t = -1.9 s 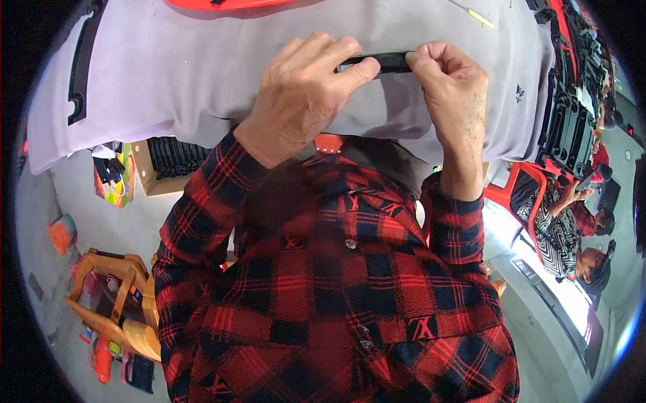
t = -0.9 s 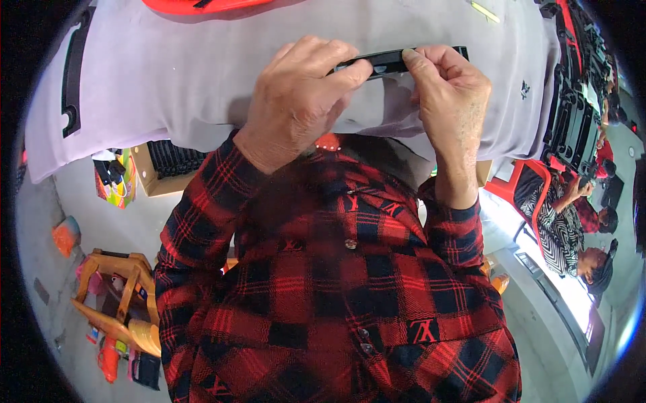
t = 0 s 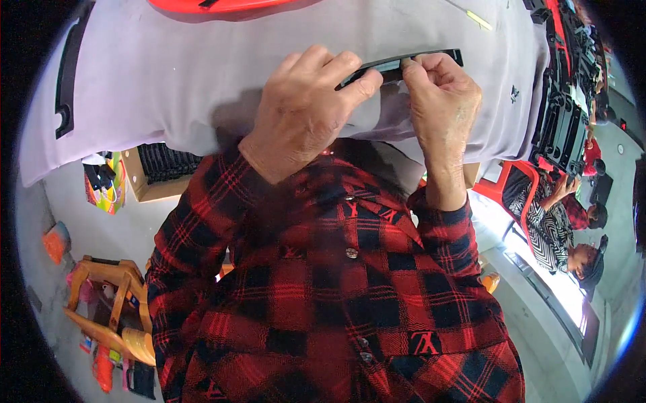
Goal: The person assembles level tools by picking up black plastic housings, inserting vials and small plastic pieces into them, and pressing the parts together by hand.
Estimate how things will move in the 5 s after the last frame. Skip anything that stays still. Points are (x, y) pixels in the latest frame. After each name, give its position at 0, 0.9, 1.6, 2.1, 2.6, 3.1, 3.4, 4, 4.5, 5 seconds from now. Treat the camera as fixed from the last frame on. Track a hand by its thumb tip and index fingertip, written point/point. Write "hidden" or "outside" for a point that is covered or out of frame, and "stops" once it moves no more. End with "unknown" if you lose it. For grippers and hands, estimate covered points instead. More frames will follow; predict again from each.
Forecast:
black plastic level housing: (376, 71) (372, 68) (370, 71) (367, 71) (366, 70) (366, 73) (363, 69) (374, 73) (387, 63) (383, 60)
left hand: (341, 101)/(373, 78) (343, 96)/(372, 74) (341, 98)/(369, 75) (329, 100)/(363, 76) (328, 91)/(362, 72) (328, 93)/(362, 76) (331, 88)/(361, 72) (348, 85)/(364, 61) (389, 56)/(384, 45) (379, 56)/(362, 51)
right hand: (410, 62)/(408, 70) (386, 92)/(380, 74) (384, 97)/(376, 77) (395, 94)/(375, 72) (392, 96)/(389, 81) (396, 90)/(378, 75) (393, 86)/(383, 74) (421, 83)/(411, 66) (421, 53)/(416, 44) (406, 51)/(400, 53)

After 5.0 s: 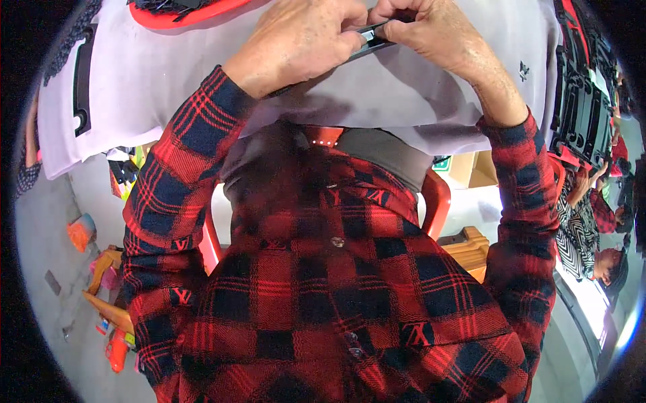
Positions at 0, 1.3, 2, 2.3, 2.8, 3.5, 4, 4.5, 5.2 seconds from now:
black plastic level housing: (361, 41) (359, 47) (360, 51) (363, 52) stops
left hand: (352, 37)/(338, 36) (362, 42)/(354, 31) (356, 49)/(353, 38) (359, 51)/(355, 39) (355, 54)/(359, 37) (356, 50)/(364, 33) (350, 49)/(356, 33) (351, 51)/(359, 32) (352, 55)/(371, 40)
right hand: (386, 30)/(380, 32) (374, 29)/(386, 35) (376, 35)/(376, 40) (378, 40)/(378, 42) (377, 38)/(381, 41) (374, 36)/(384, 42) (376, 36)/(383, 43) (376, 37)/(385, 45) (372, 40)/(388, 45)

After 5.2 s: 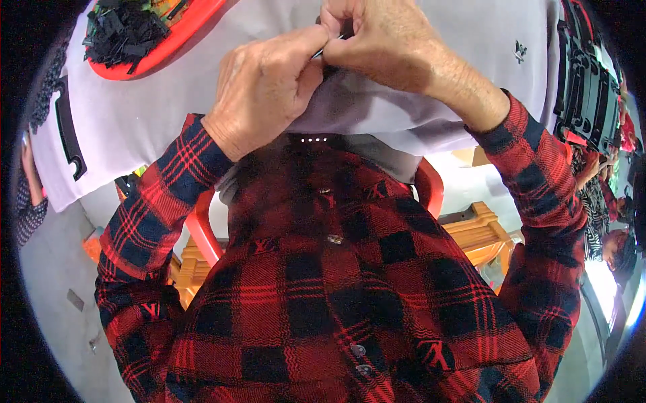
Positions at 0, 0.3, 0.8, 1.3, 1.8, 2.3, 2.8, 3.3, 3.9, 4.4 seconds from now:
black plastic level housing: (323, 60) (322, 60) (319, 59) (326, 57) (325, 57) (323, 57) (324, 63) (313, 56) (290, 87) (297, 81)
left hand: (310, 62)/(327, 41) (307, 65)/(325, 41) (309, 61)/(319, 36) (315, 60)/(328, 36) (322, 57)/(325, 35) (323, 56)/(328, 31) (312, 60)/(327, 37) (303, 67)/(291, 48) (290, 104)/(284, 81) (294, 101)/(288, 71)
right hand: (328, 42)/(348, 43) (329, 38)/(338, 38) (338, 37)/(341, 37) (338, 40)/(342, 38) (339, 43)/(345, 41) (331, 42)/(344, 42) (325, 36)/(338, 31) (335, 34)/(338, 34) (326, 56)/(341, 45) (331, 49)/(343, 40)

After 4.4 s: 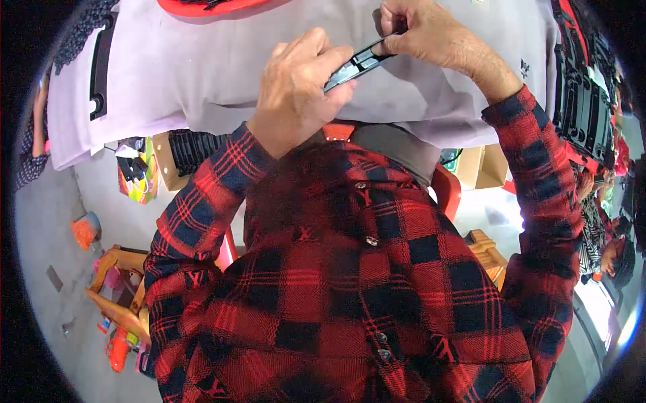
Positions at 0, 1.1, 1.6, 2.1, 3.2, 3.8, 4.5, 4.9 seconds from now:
black plastic level housing: (353, 66) (354, 63) (356, 60) (352, 59) (356, 62) (358, 62) (362, 59) (367, 59)
left hand: (349, 83)/(350, 53) (346, 64)/(344, 53) (345, 59)/(344, 47) (332, 55)/(324, 44) (347, 56)/(340, 52) (341, 59)/(339, 50) (336, 52)/(333, 40) (356, 72)/(351, 46)
right hand: (384, 48)/(396, 41) (371, 52)/(388, 36) (376, 52)/(394, 48) (369, 48)/(382, 46) (370, 49)/(381, 41) (370, 51)/(382, 45) (389, 47)/(394, 39) (393, 81)/(397, 55)

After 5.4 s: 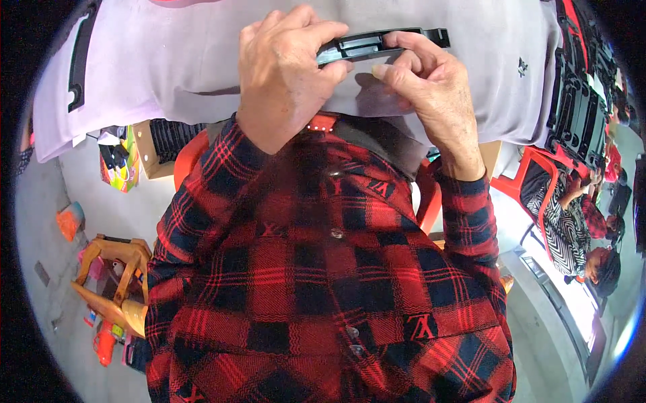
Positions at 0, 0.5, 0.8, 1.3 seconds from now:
black plastic level housing: (353, 47) (350, 53) (349, 46) (269, 40)
left hand: (338, 63)/(341, 31) (342, 66)/(345, 37) (334, 59)/(347, 32) (250, 68)/(233, 39)
right hand: (375, 71)/(380, 45) (372, 76)/(353, 59) (362, 72)/(350, 61) (396, 67)/(391, 53)

